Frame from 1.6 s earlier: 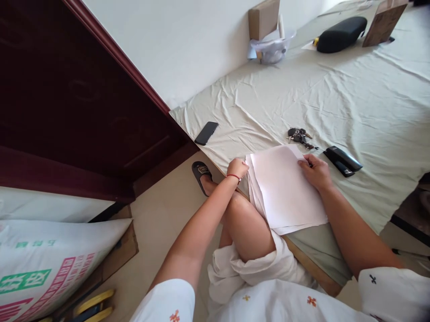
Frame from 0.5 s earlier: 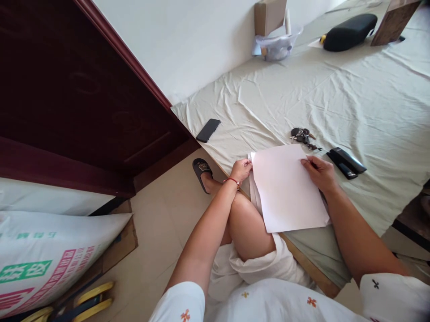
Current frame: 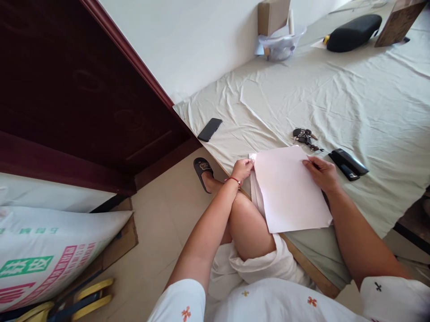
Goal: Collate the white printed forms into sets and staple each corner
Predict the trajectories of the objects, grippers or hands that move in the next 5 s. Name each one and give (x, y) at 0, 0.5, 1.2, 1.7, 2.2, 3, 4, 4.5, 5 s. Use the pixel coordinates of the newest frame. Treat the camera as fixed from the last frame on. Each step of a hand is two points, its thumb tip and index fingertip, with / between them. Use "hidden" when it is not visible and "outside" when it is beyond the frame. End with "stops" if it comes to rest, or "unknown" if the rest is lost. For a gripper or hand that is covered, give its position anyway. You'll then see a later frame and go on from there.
left hand: (254, 160)/(254, 166) (255, 162)/(254, 166) (256, 158)/(254, 161) (253, 161)/(248, 164) (250, 161)/(250, 164) (249, 159)/(254, 157) stops
right hand: (304, 162)/(302, 163) (303, 163)/(302, 162) (306, 161)/(305, 166) (303, 162)/(301, 157) (304, 164)/(303, 168) (308, 164)/(311, 170) (306, 163)/(310, 171) (307, 163)/(309, 168) (307, 162)/(308, 163)

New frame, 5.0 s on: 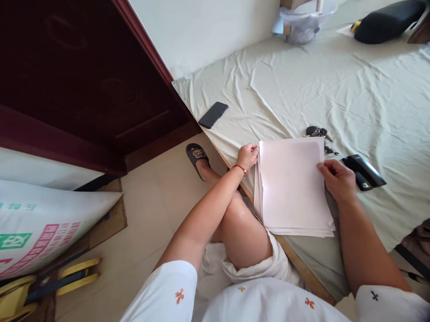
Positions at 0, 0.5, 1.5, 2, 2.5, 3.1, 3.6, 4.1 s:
left hand: (258, 148)/(260, 150) (258, 149)/(260, 151) (266, 145)/(261, 145) (255, 147)/(258, 147) (255, 156)/(256, 161) (257, 156)/(259, 159) (253, 156)/(257, 158) (253, 154)/(257, 157)
right hand: (319, 165)/(319, 166) (317, 167)/(317, 167) (319, 165)/(322, 155) (318, 166)/(321, 174) (319, 167)/(321, 174) (318, 168)/(319, 174) (314, 168)/(316, 176) (313, 168)/(316, 177)

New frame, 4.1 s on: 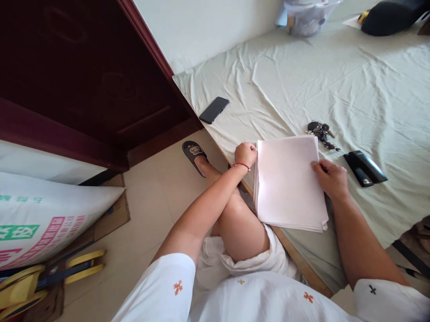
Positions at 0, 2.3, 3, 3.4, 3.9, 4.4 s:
stack of white printed forms: (290, 182) (292, 140) (301, 172) (297, 172) (296, 177) (294, 179)
left hand: (253, 150)/(257, 153) (270, 135)/(271, 145) (281, 138)/(283, 144) (284, 141)/(282, 143) (291, 144)/(288, 149) (289, 142)/(287, 152)

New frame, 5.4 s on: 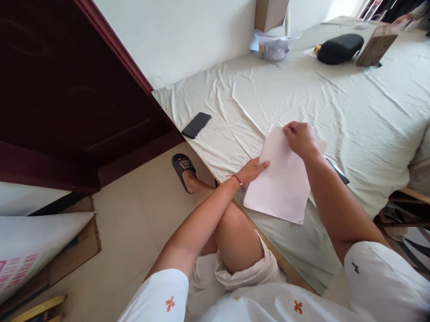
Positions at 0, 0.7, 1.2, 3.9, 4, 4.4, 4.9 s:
stack of white printed forms: (283, 176) (282, 192) (283, 195) (281, 195) (281, 196) (281, 195) (273, 174)
black stapler: (339, 174) (339, 174) (339, 174) (260, 149) (259, 150) (268, 130) (268, 130)
left hand: (273, 162)/(273, 162) (256, 158)/(256, 164) (256, 164)/(256, 169) (261, 165)/(255, 166) (261, 166)/(255, 167) (267, 164)/(258, 165) (252, 148)/(246, 151)
right hand: (285, 130)/(281, 133) (267, 148)/(264, 153) (323, 157)/(326, 154) (257, 139)/(254, 136) (257, 138)/(254, 136) (270, 115)/(269, 118) (293, 163)/(295, 158)

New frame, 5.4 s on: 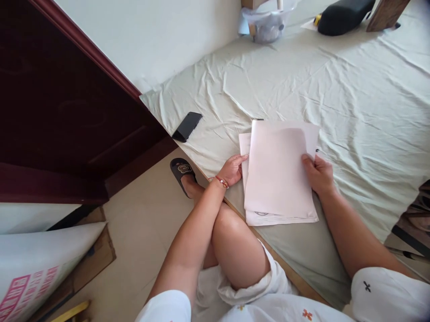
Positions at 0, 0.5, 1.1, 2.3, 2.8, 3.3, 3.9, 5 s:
stack of white printed forms: (279, 172) (275, 176) (281, 170) (282, 169) (292, 167) (291, 168) (284, 172) (284, 170)
left hand: (251, 156)/(254, 157) (254, 156)/(254, 155) (252, 154)/(252, 151) (253, 155)/(245, 159) (248, 150)/(247, 149) (250, 153)/(248, 152) (253, 157)/(254, 153) (251, 157)/(234, 136)

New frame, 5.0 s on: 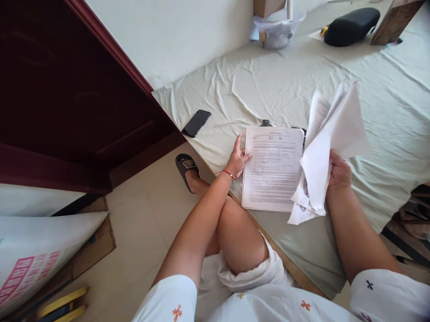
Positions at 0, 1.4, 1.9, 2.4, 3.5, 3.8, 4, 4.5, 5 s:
left hand: (256, 154)/(240, 134) (251, 146)/(252, 145) (248, 146)/(248, 139) (254, 148)/(256, 145) (259, 150)/(261, 151) (257, 150)/(260, 151) (259, 151)/(261, 153) (262, 151)/(264, 153) (257, 149)/(259, 149)
right hand: (328, 152)/(332, 145) (311, 154)/(313, 152) (323, 154)/(325, 148) (313, 155)/(314, 152) (316, 154)/(319, 150) (313, 155)/(318, 152) (312, 156)/(316, 154) (310, 157)/(312, 154) (320, 153)/(323, 149)

